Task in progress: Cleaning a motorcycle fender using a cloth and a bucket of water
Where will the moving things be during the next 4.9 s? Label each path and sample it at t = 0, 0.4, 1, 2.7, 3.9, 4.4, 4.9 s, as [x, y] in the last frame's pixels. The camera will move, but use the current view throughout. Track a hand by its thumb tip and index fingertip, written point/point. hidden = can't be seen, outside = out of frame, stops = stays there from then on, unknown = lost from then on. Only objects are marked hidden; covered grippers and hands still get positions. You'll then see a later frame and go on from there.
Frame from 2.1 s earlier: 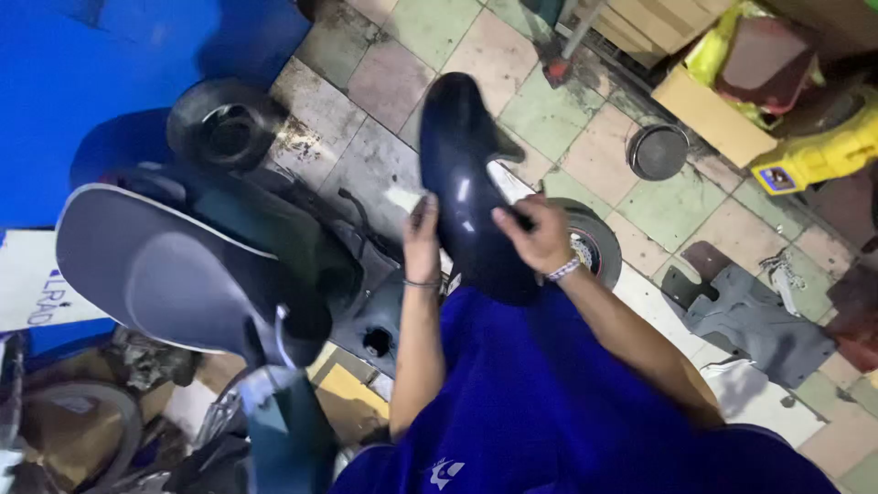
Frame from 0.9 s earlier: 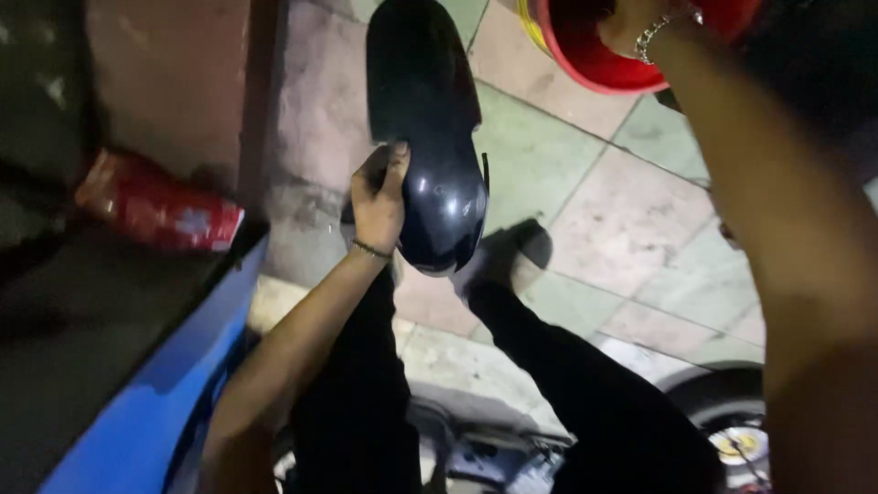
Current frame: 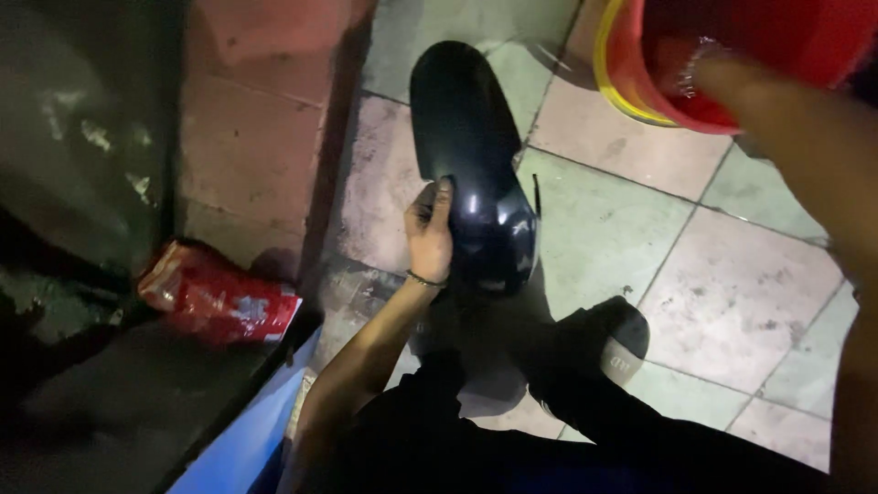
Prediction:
glossy black motorcycle fender: [475, 167] [473, 167] [440, 170] [245, 96] [228, 101] [237, 105] [222, 87]
small dark gray scrubbing cloth: hidden hidden hidden outside [203, 48] [204, 49] [228, 104]
left hand: [447, 180]/[456, 188] [445, 185]/[456, 195] [405, 199]/[422, 198] [179, 117]/[203, 115] [193, 128]/[197, 139] [190, 131]/[190, 136] [182, 122]/[190, 131]
right hand: [659, 86]/[670, 84] [667, 80]/[682, 86] [684, 63]/[699, 76] outside [205, 31]/outside [217, 58]/[188, 58] [262, 97]/[218, 114]

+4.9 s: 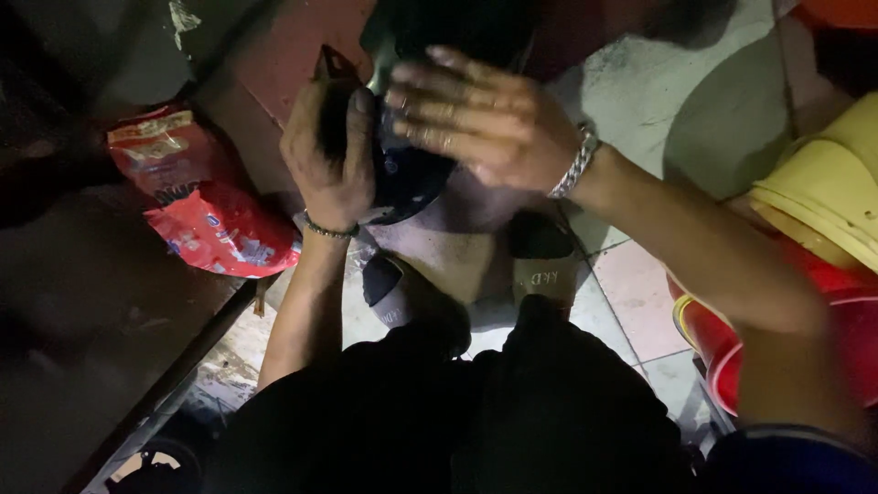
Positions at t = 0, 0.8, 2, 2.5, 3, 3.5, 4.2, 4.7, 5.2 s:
glossy black motorcycle fender: [425, 89] [435, 48] hidden hidden hidden hidden hidden hidden hidden
left hand: [356, 97]/[352, 102] [391, 184]/[335, 161] unknown
right hand: [448, 110]/[397, 108] [442, 33]/outside unknown

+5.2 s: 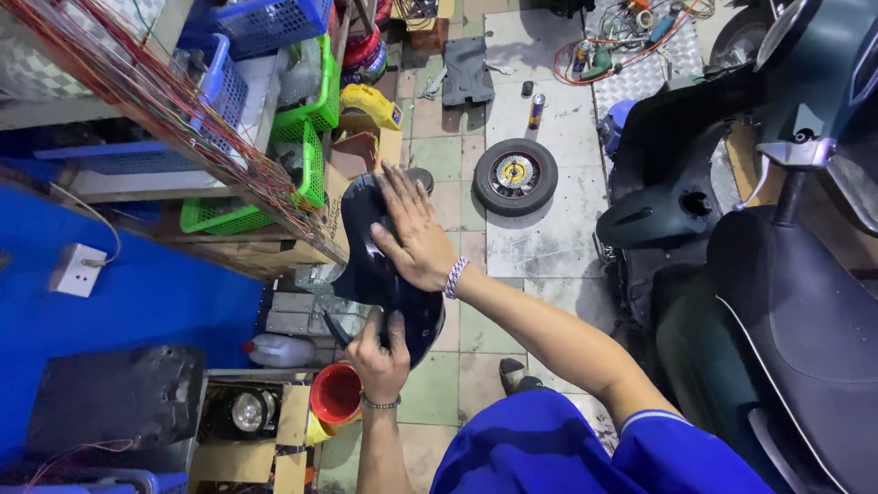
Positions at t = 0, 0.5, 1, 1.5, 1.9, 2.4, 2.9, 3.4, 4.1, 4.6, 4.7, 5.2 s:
glossy black motorcycle fender: [387, 268] [377, 270] [371, 257] [372, 270] [359, 293] [344, 307] [336, 315] [292, 419] outside outside outside outside
left hand: [391, 312]/[387, 314] [389, 318]/[387, 335] [387, 317]/[380, 313] [404, 317]/[377, 320] [393, 332]/[371, 338] [380, 351]/[363, 373] [374, 366]/[373, 387] [351, 442]/[356, 458] outside outside outside outside
right hand: [373, 229]/[375, 174] [389, 315]/[378, 261] [373, 313]/[357, 257] [351, 268]/[340, 216] [341, 278]/[334, 227] [333, 281]/[322, 242] [347, 294]/[330, 253] [307, 432]/[274, 386] outside outside outside outside

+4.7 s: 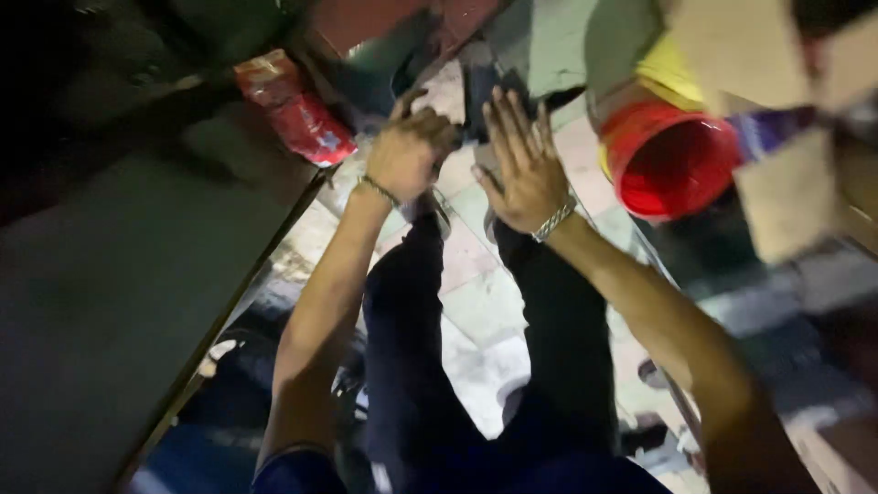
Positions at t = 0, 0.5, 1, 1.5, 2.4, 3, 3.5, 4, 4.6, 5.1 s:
glossy black motorcycle fender: [453, 96] [436, 38] [438, 45] [436, 45] [445, 59] [445, 67] [570, 142] [574, 166] [562, 137] [563, 138]
small dark gray scrubbing cloth: [494, 96] [473, 53] [464, 26] [470, 34] hidden hidden [556, 148] [608, 165] [667, 172] [607, 155]
left hand: [455, 146]/[453, 144] [451, 89]/[441, 72] [452, 85]/[442, 86] [459, 92]/[443, 87] [464, 98]/[443, 88] [461, 106]/[450, 92] [528, 176]/[536, 150] [545, 195]/[547, 177] [537, 171]/[538, 154] [544, 166]/[543, 153]
right hand: [469, 171]/[482, 109] [458, 107]/[458, 60] [448, 70]/[457, 20] [446, 78]/[456, 28] [451, 78]/[462, 29] [455, 100]/[463, 53] [544, 170]/[549, 152] [606, 174]/[613, 167] [670, 157]/[665, 172] [637, 161]/[645, 150]

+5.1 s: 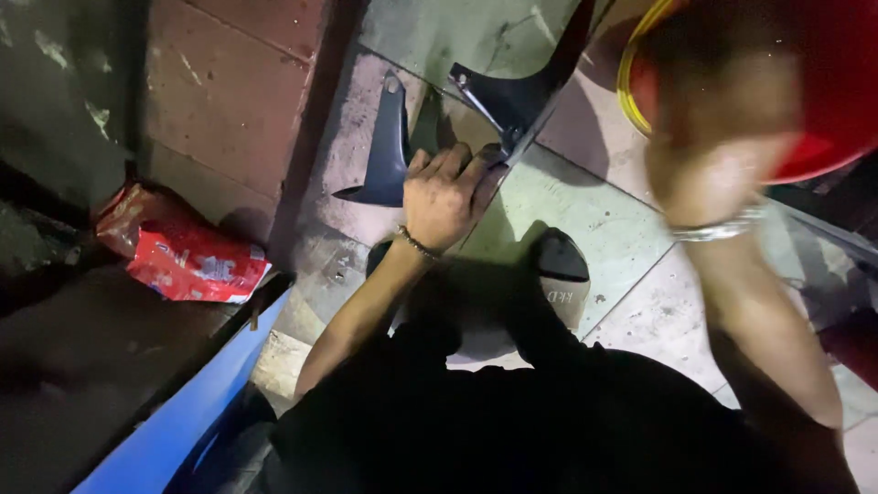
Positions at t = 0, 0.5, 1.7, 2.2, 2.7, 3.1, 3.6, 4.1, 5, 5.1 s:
glossy black motorcycle fender: [510, 113] [491, 132] [474, 142] [470, 140] [474, 137] [466, 132] [458, 122] [423, 117] [404, 121] [413, 120]
small dark gray scrubbing cloth: [606, 97] [488, 125] hidden hidden [457, 158] hidden hidden hidden [496, 97] [503, 110]
left hand: [503, 171]/[493, 153] [496, 185]/[477, 182] [462, 196]/[443, 188] [456, 198]/[427, 200] [449, 200]/[424, 203] [436, 196]/[419, 202] [429, 201]/[406, 210] [381, 202]/[366, 194] [349, 170]/[360, 173] [343, 205]/[354, 197]
right hand: [680, 80]/[686, 51] [495, 153]/[474, 129] [516, 121]/[503, 87] [567, 153]/[541, 109] [463, 179]/[446, 148] [488, 138]/[476, 106] [471, 138]/[459, 109] [472, 153]/[451, 94] [485, 168]/[476, 113] [506, 163]/[504, 107]

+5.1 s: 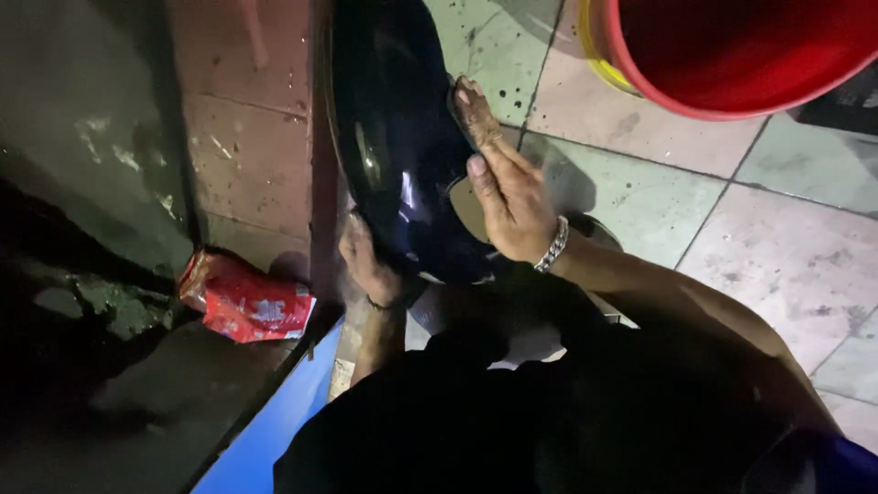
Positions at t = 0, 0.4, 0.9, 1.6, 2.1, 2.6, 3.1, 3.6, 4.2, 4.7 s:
glossy black motorcycle fender: [405, 137] [388, 105] [438, 119] [439, 127] [433, 120] [432, 119] [439, 135] [443, 145] [427, 148] [436, 158]
small dark gray scrubbing cloth: [461, 107] [475, 125] [509, 136] [525, 85] [460, 123] [414, 151] [412, 135] [412, 164] [433, 110] [482, 26]
left hand: [356, 230]/[365, 221] [381, 222]/[388, 228] [399, 237]/[406, 251] [370, 228]/[372, 255] [386, 219]/[384, 250] [439, 246]/[401, 251] [454, 243]/[412, 246] [455, 236]/[415, 245] [440, 245]/[393, 261] [422, 266]/[395, 257]
right hand: [476, 157]/[461, 105] [501, 150]/[482, 157] [501, 210]/[500, 180] [531, 136]/[532, 65] [460, 200]/[422, 173] [447, 168]/[396, 148] [453, 137]/[396, 109] [470, 191]/[435, 161] [456, 147]/[430, 120] [505, 91]/[489, 24]

